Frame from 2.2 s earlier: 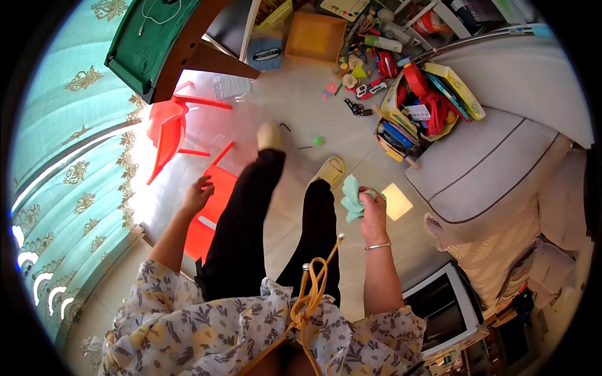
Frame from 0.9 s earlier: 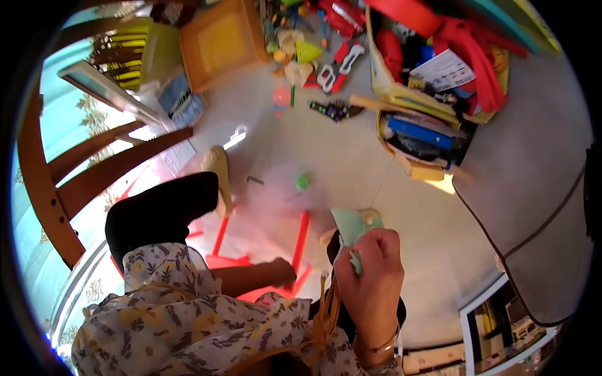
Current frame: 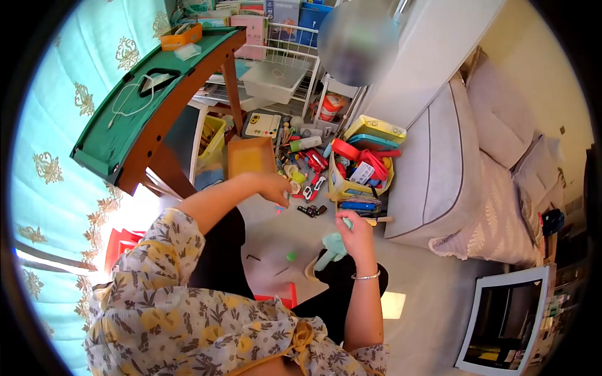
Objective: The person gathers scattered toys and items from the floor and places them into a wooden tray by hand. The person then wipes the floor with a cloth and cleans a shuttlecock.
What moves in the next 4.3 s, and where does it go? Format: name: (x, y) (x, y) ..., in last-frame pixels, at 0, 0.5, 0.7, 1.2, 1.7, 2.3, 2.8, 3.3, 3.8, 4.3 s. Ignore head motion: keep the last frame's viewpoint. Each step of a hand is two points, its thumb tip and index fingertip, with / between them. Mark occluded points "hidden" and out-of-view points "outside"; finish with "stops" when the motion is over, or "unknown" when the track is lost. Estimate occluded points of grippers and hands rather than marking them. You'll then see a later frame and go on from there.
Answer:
light green cloth: (332, 248) (339, 189) (317, 179) (315, 229) (279, 196) (295, 197) (292, 193) (283, 179) (286, 198) (310, 229)
wooden tray: (251, 158) (251, 158) (251, 162) (256, 171) stops
small black toy pistol: (311, 211) (311, 211) (311, 211) (310, 214) (277, 181) (264, 174) (264, 183) stops
white feather shuttlecock: (297, 184) (297, 184) (297, 184) (297, 184) (297, 184) (300, 191) (250, 160) stops
white feather shuttlecock: (290, 171) (290, 171) (290, 171) (290, 171) (290, 171) (290, 171) (290, 171) (286, 156) (259, 164) (259, 164)
yellow shuttlecock: (298, 176) (298, 176) (298, 176) (298, 176) (298, 176) (298, 176) (300, 180) (285, 174) (266, 171) (266, 171)
left hand: (286, 207)/(290, 195) (260, 187)/(261, 179) (260, 181)/(263, 175) (258, 188)/(261, 189) (279, 176)/(277, 177) (262, 174)/(258, 170) (273, 163)/(274, 154) (280, 161)/(283, 156) (256, 171)/(256, 166) (268, 239)/(269, 239)
right hand: (339, 220)/(341, 214) (318, 207)/(320, 201) (310, 206)/(314, 202) (314, 219)/(319, 209) (280, 192)/(283, 189) (304, 191)/(306, 188) (298, 180)/(305, 174) (284, 170)/(287, 165) (286, 197)/(287, 194) (297, 249)/(293, 250)

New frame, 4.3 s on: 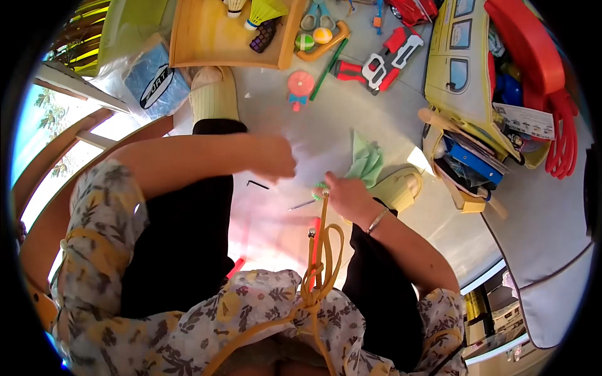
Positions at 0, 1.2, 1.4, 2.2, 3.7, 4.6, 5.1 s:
light green cloth: (365, 162) (395, 139) (394, 143) (390, 137) stops
green striped watermelon ball: (320, 191) (346, 107) (266, 35) stops
black hex key: (257, 184) (314, 130) (324, 138) (333, 116) hidden (308, 97) (247, 44)
thin pen refill: (302, 204) (302, 204) (302, 204) (277, 116) (312, 131) (274, 55) (235, 36)
left hand: (274, 178)/(277, 172) (294, 148)/(301, 142) (303, 172)/(318, 158) (316, 138)/(319, 135) (305, 105)/(298, 104) (258, 45)/(255, 52) (220, 34)/(224, 38)
right hand: (329, 195)/(323, 191) (359, 140)/(369, 123) (366, 158)/(379, 144) (329, 372)/(357, 358) (333, 122)/(332, 117) (316, 104)/(314, 95) (251, 49)/(242, 42)

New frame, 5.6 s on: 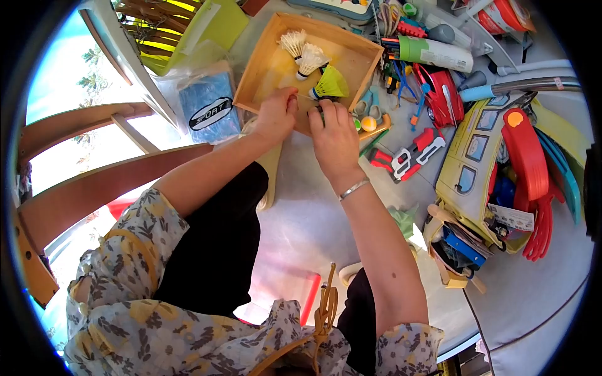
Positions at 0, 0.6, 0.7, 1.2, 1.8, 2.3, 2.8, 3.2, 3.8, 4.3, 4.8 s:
black hex key: (321, 116) (329, 128) hidden hidden hidden hidden hidden hidden hidden hidden hidden
pink lollipop toy with blue bow: (337, 157) (337, 157) (337, 157) (337, 157) (342, 152) (343, 166) (322, 177) (315, 131) (328, 113) stops
green pencil: (373, 142) (373, 142) (373, 142) (373, 143) (377, 142) (379, 144) (329, 97) (272, 109) stops
orange toy cane: (377, 130) (377, 130) (377, 130) (377, 130) (377, 130) (377, 130) (377, 130) (386, 125) (351, 145) (353, 142) (338, 126)
green and white ball: (356, 124) (356, 124) (356, 124) (356, 124) (356, 124) (356, 124) (356, 124) (357, 126) (359, 129) (360, 132) (335, 100)
left hand: (292, 99)/(294, 91) (304, 107)/(302, 99) (312, 112)/(309, 106) (331, 139)/(332, 126) (329, 171)/(343, 162) (319, 186)/(329, 182) (301, 195)/(309, 189) (300, 161)/(307, 153) (323, 140)/(326, 129) (323, 144)/(326, 135) (315, 148)/(320, 136)
right hand: (317, 127)/(314, 113) (331, 171)/(328, 157) (341, 183)/(340, 168) (339, 176)/(347, 156) (349, 176)/(354, 167) (348, 169)/(353, 165) (331, 150)/(333, 139) (341, 133)/(343, 120) (357, 152)/(352, 129) (355, 153)/(367, 129) (318, 126)/(311, 108)

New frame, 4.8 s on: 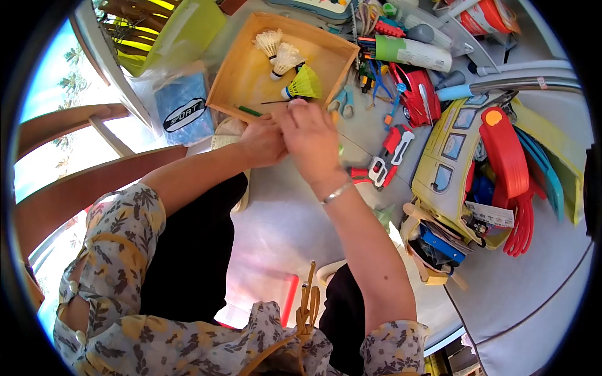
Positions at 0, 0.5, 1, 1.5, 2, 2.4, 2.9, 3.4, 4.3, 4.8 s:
orange toy cane: (305, 123) (282, 102) stops
yellow and white ball: hidden (300, 119) (303, 122) (295, 121) (287, 121) (288, 122) hidden hidden hidden hidden
light blue scissors: (341, 103) (341, 103) (341, 103) (341, 103) (341, 103) (341, 103) (343, 102) (315, 147) (301, 138) (299, 142)
left hand: (288, 149)/(294, 136) (291, 148)/(295, 137) (294, 146)/(296, 135) (287, 135)/(286, 104) (295, 126)/(291, 105) (294, 127)/(293, 107) (295, 126)/(296, 110) (295, 126)/(296, 109) (296, 128)/(305, 116) (293, 119)/(302, 106)
right hand: (290, 126)/(283, 108) (299, 122)/(301, 106) (296, 225)/(297, 218) (293, 122)/(288, 101) (328, 133)/(326, 124) (316, 150)/(315, 148) (346, 114)/(356, 109) (327, 158)/(327, 157) (342, 162)/(350, 158) (369, 165)/(382, 168)

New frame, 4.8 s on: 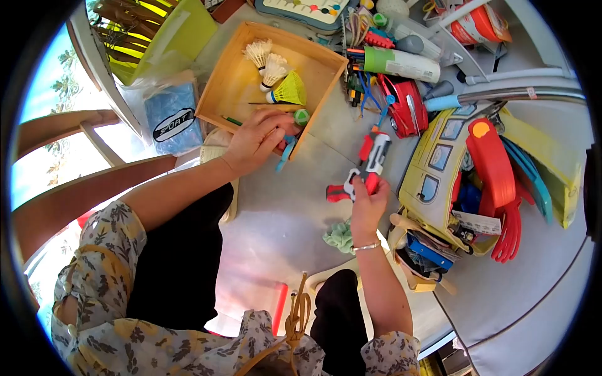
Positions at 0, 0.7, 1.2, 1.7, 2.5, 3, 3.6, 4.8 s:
red and white toy gun: (365, 169) (293, 126) (301, 113) (298, 119) (290, 117) stops
green and white tube of colored pencils: (400, 64) (400, 64) (392, 62) (390, 62) (326, 50) (313, 57) stops
red toy car: (404, 105) (404, 105) (404, 105) (404, 105) (404, 105) (399, 82) (398, 90) (436, 244)
blue and orange jointed toy stick: (383, 117) (383, 117) (383, 117) (383, 117) (383, 117) (383, 117) (383, 117) (429, 266)
left hand: (281, 133)/(290, 119) (300, 132)/(300, 120) (303, 131)/(294, 106) (296, 128)/(293, 106) (302, 75)/(306, 32) (301, 74)/(296, 41) (309, 75)/(304, 38) (325, 132)/(344, 94)
right hand: (355, 176)/(369, 179) (307, 107)/(319, 104) (398, 72)/(407, 43) (390, 79)/(395, 49) (306, 68)/(334, 46) (406, 104)/(429, 92) (387, 111)/(418, 108) (450, 275)/(439, 242)

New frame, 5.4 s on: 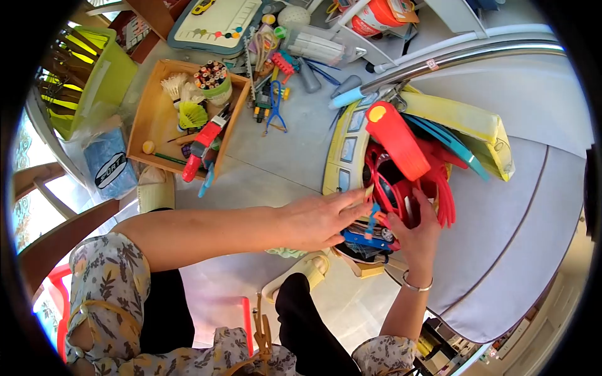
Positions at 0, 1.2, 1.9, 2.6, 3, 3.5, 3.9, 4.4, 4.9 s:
red and white toy gun: (205, 143) (211, 126) (212, 128) (202, 145) stops
blue and orange jointed toy stick: (373, 216) (299, 181) (299, 181) (299, 181) (297, 171) (287, 172) (178, 168) (184, 134) (178, 138)
dark toy truck and blue tongs bunch: (269, 105) (269, 105) (266, 144) (186, 160) (157, 147) (187, 147) (187, 142) (187, 154) (189, 145)
small yellow spinning top: hidden hidden (315, 125) (315, 125) (315, 125) (315, 125) (315, 125) (315, 125) (301, 143)
left hand: (339, 240)/(365, 205) (211, 184)/(222, 165) (212, 187)/(218, 167) (196, 158)/(201, 143) (164, 137)/(162, 131) (192, 140)/(185, 118) (167, 122)/(186, 123) (164, 123)/(183, 120) (180, 134)/(181, 121)
right hand: (388, 217)/(414, 191) (265, 170)/(265, 154) (262, 159)/(270, 135) (187, 200)/(205, 159) (290, 183)/(308, 170) (280, 186)/(288, 174) (185, 184)/(190, 160) (202, 154)/(203, 139) (297, 151)/(304, 136)

